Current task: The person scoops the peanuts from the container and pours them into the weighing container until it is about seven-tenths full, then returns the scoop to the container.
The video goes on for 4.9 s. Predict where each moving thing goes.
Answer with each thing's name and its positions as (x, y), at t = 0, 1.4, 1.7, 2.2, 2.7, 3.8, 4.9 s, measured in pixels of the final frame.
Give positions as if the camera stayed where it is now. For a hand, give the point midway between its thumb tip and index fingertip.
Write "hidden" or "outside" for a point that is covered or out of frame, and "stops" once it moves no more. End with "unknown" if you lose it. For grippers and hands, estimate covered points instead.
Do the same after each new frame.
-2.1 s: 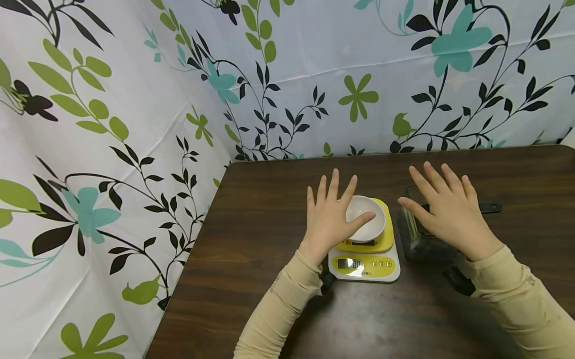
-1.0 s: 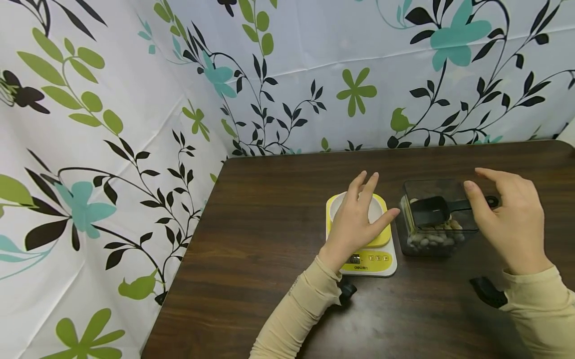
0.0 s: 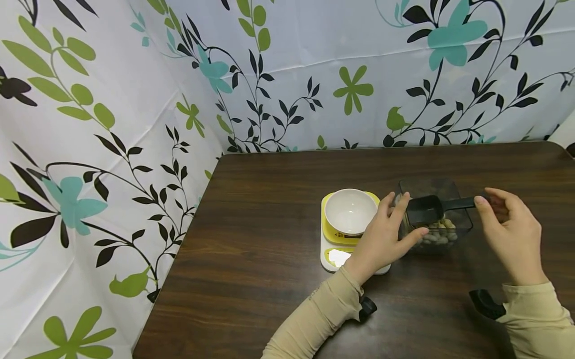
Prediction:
black plastic scoop: (440, 207) (457, 186) (455, 190) (454, 190) (452, 192) (454, 198) (446, 202)
right hand: (477, 194) (460, 170) (455, 173) (454, 174) (458, 180) (457, 190) (452, 193)

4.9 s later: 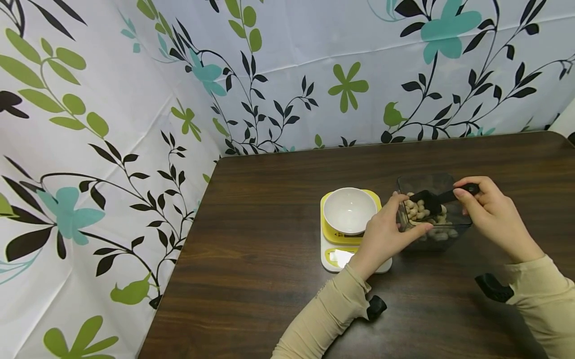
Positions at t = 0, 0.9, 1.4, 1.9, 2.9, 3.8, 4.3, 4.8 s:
black plastic scoop: (438, 200) (438, 197) (436, 200) (441, 199) (462, 199) (465, 201) (465, 201) (470, 197)
scoopful of peanuts in shells: (415, 209) (413, 208) (415, 209) (417, 210) (427, 206) (429, 205) (430, 204) (434, 199)
right hand: (449, 189) (452, 182) (452, 186) (461, 186) (483, 189) (486, 192) (488, 193) (492, 191)

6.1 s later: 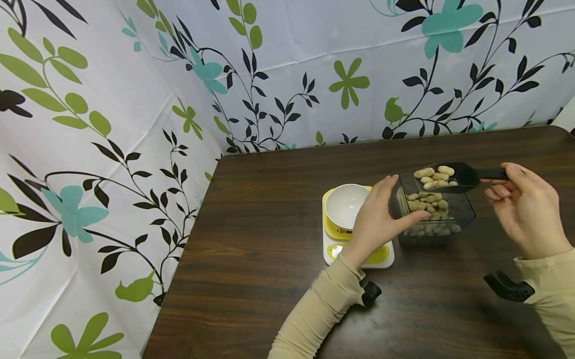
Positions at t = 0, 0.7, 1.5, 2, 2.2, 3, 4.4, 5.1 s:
black plastic scoop: (473, 175) (415, 168) (389, 179) (386, 183) (386, 184) (383, 192) (438, 161) (459, 174)
scoopful of peanuts in shells: (435, 177) (382, 175) (363, 186) (363, 192) (363, 195) (344, 213) stops
left hand: (405, 193) (365, 185) (341, 199) (344, 205) (344, 206) (343, 206) (384, 181) (417, 194)
right hand: (496, 166) (435, 158) (409, 168) (407, 170) (405, 170) (397, 174) (468, 137) (476, 150)

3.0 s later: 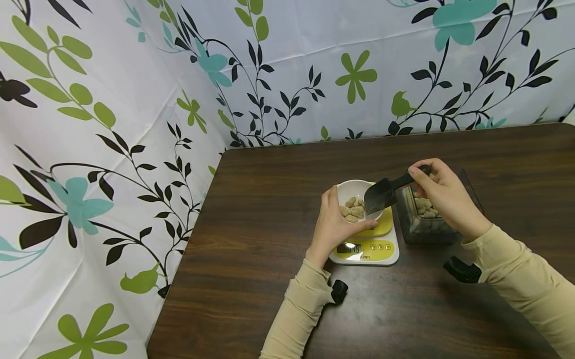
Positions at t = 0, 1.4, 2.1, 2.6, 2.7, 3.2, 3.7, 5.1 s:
black plastic scoop: (391, 187) (448, 156) (469, 170) (454, 175) (453, 176) (452, 182) (453, 188) (447, 191)
left hand: (349, 202) (392, 177) (426, 190) stops
right hand: (405, 170) (481, 132) (488, 146) (444, 166) (441, 168) (442, 171) (462, 170) (458, 172)

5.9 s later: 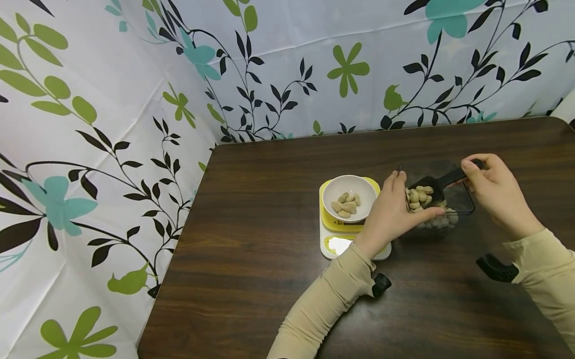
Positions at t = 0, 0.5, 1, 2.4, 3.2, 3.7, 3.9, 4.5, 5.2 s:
black plastic scoop: (440, 183) (447, 184) (453, 185) (469, 175) (411, 151) (391, 165) (390, 168) (388, 174) (387, 175)
scoopful of peanuts in shells: (420, 196) (422, 198) (425, 197) (435, 184) (382, 163) (367, 178) (366, 181) (365, 189) (353, 202)
right hand: (456, 163) (469, 166) (474, 169) (491, 159) (431, 135) (408, 147) (407, 150) (403, 154) (400, 153)

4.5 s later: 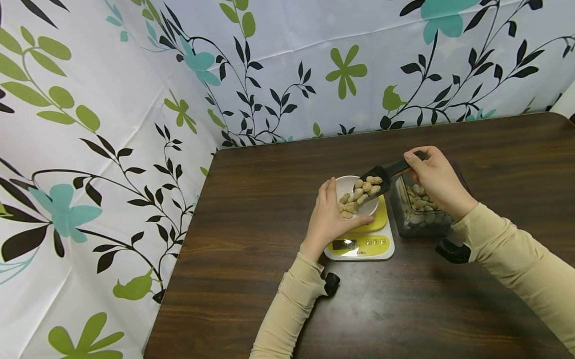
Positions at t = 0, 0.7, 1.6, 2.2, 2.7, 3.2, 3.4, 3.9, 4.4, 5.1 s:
black plastic scoop: (387, 174) (387, 175) (394, 163) (444, 144) (461, 160) (448, 173) (446, 176) (444, 177) (446, 178) (437, 184)
scoopful of peanuts in shells: (366, 189) (354, 202) stops
left hand: (347, 196) (346, 196) (352, 188) (392, 178) (417, 185) (414, 185) unknown
right hand: (402, 153) (399, 153) (414, 138) (478, 118) (484, 138) (456, 150) (453, 155) (449, 155) (459, 156) (444, 166)

